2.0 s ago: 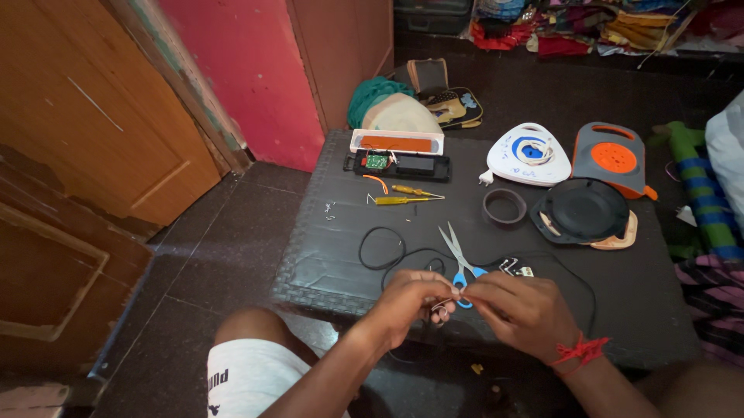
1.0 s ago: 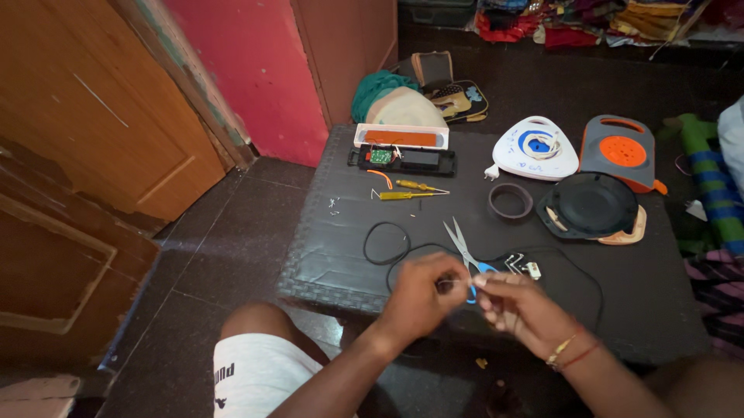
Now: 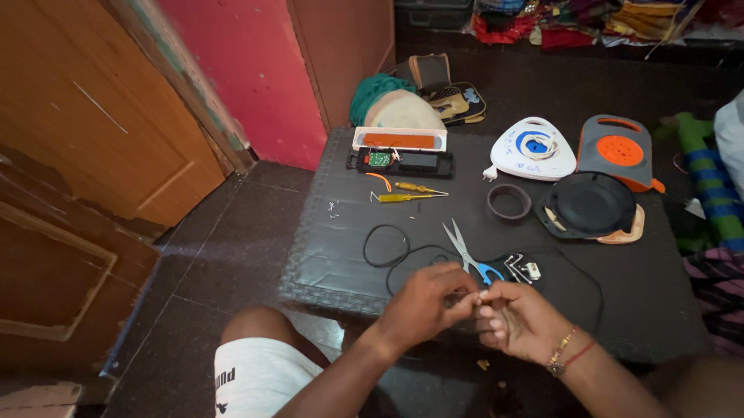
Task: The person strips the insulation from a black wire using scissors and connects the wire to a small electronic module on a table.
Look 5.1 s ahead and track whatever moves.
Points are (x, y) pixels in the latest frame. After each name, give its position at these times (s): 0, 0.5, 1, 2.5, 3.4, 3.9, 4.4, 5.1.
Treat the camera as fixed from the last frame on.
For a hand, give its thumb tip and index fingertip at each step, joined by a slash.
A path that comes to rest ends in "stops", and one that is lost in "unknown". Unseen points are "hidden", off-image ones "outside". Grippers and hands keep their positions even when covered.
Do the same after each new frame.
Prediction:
black power wire: (478, 297) (464, 283) (473, 289) (472, 281) (471, 278) (466, 273) (470, 280) (469, 280)
left hand: (473, 300)/(470, 293) (459, 283)/(461, 286) (468, 289)/(469, 286) (469, 290)/(472, 284) (471, 281)/(473, 279) (465, 277)/(467, 275) (470, 279)/(468, 275) (469, 281)/(476, 283)
right hand: (486, 294)/(481, 300) (474, 291)/(475, 280) (481, 289)/(476, 294) (480, 284)/(476, 271) (474, 285)/(482, 277) (481, 280)/(471, 266) (477, 286)/(470, 278) (479, 286)/(473, 277)

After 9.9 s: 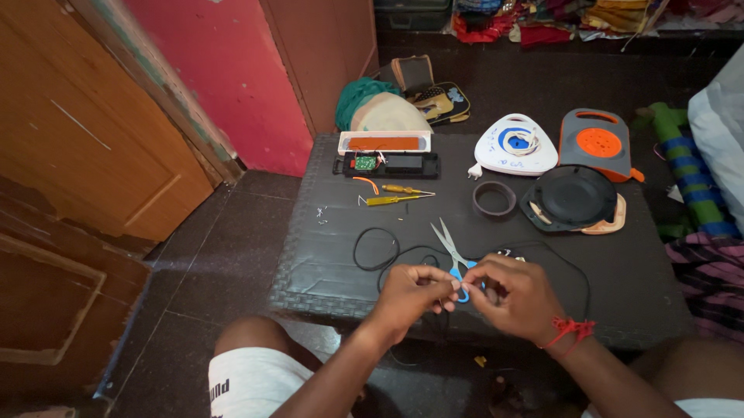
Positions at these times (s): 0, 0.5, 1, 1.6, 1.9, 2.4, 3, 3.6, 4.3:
black power wire: (460, 284) (467, 294) (453, 284) (451, 285) (453, 286) (467, 304) (460, 286) (467, 310) (484, 283)
left hand: (452, 284)/(455, 287) (464, 296)/(463, 287) (447, 284)/(448, 287) (444, 285)/(448, 290) (450, 288)/(451, 288) (461, 309)/(461, 298) (453, 286)/(458, 289) (458, 307)/(461, 300) (404, 253)/(417, 238)
right hand: (467, 290)/(468, 283) (477, 288)/(471, 298) (462, 290)/(461, 276) (461, 292)/(460, 282) (463, 292)/(462, 283) (477, 297)/(474, 306) (470, 292)/(468, 280) (475, 306)/(471, 312) (484, 288)/(484, 294)

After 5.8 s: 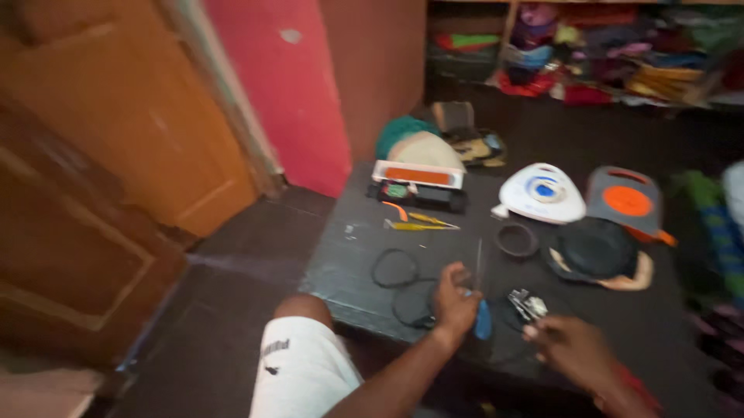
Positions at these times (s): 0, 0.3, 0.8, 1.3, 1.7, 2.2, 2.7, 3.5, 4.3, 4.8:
blue-handled scissors: (480, 296) (429, 270) (348, 290) (345, 291) (329, 280) (337, 273) stops
black power wire: (530, 332) (533, 330) (518, 328) (557, 315) (550, 308) (538, 299) (515, 288) (500, 302) (501, 310) (493, 312)
round black socket module: (525, 309) (525, 309) (525, 309) (525, 309) (525, 309) (518, 302) (492, 296) (454, 291) (461, 300) (459, 308)
left hand: (475, 295)/(471, 272) (424, 275)/(434, 261) (333, 255)/(350, 262) (356, 280)/(335, 257) (377, 283)/(356, 259) (450, 318)/(445, 294) (468, 306)/(459, 298) (458, 296)/(464, 269) (474, 314)/(464, 271) (453, 279)/(469, 274)
right hand: (527, 329)/(530, 339) (530, 327)/(542, 340) (510, 326)/(523, 334) (554, 312)/(552, 330) (550, 306)/(569, 316) (524, 313)/(535, 303) (497, 304)/(509, 294) (501, 306)/(490, 311) (501, 312)/(495, 310) (492, 317)/(491, 306)

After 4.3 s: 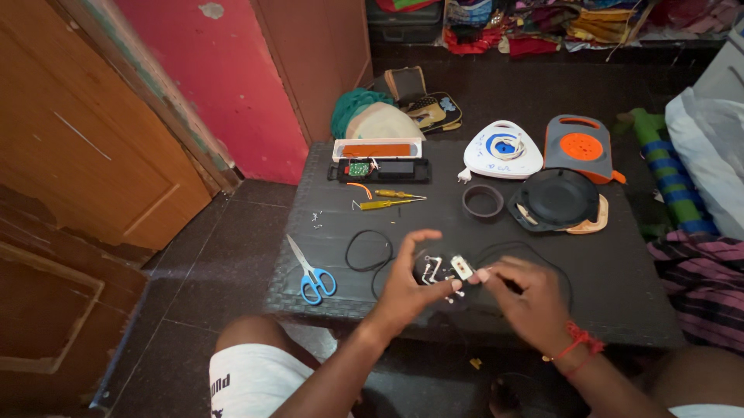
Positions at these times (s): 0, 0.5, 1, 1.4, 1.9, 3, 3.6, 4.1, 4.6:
black power wire: (481, 274) (474, 278) (477, 280) (469, 285) (466, 285) (466, 284) (472, 285) stops
left hand: (456, 284)/(439, 241) (429, 252)/(445, 243) (418, 262)/(430, 241) (428, 257)/(435, 245) (428, 257)/(435, 245) (433, 258)/(437, 247) (439, 263)/(437, 245) (446, 270)/(444, 250) (449, 272)/(449, 253)
right hand: (482, 276)/(476, 274) (474, 283)/(471, 272) (476, 285)/(475, 275) (469, 290)/(466, 281) (467, 291)/(463, 282) (466, 290)/(462, 280) (461, 294)/(460, 268) (462, 299)/(458, 275) (467, 296)/(467, 287)

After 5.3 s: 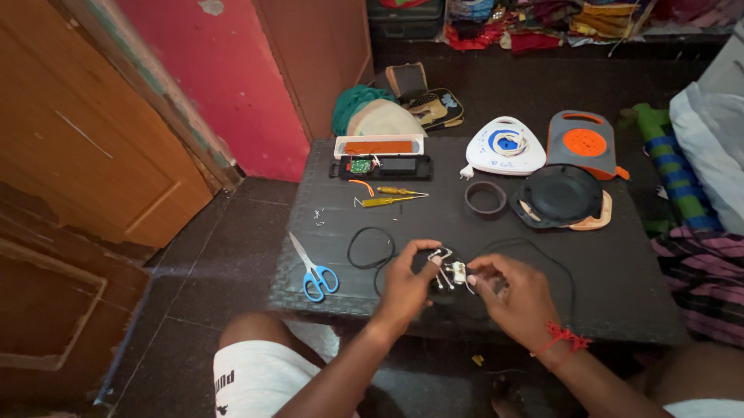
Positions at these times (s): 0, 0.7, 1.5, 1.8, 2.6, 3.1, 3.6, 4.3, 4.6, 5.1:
left hand: (439, 259)/(439, 246) (443, 266)/(437, 249) (449, 266)/(440, 240) (449, 268)/(441, 242) (452, 267)/(444, 246) (453, 269)/(446, 246) (451, 266)/(445, 243) (458, 269)/(447, 244) stops
right hand: (471, 282)/(470, 267) (468, 279)/(466, 271) (476, 269)/(475, 266) (481, 270)/(478, 268) (471, 276)/(480, 265) (477, 270)/(480, 264) stops

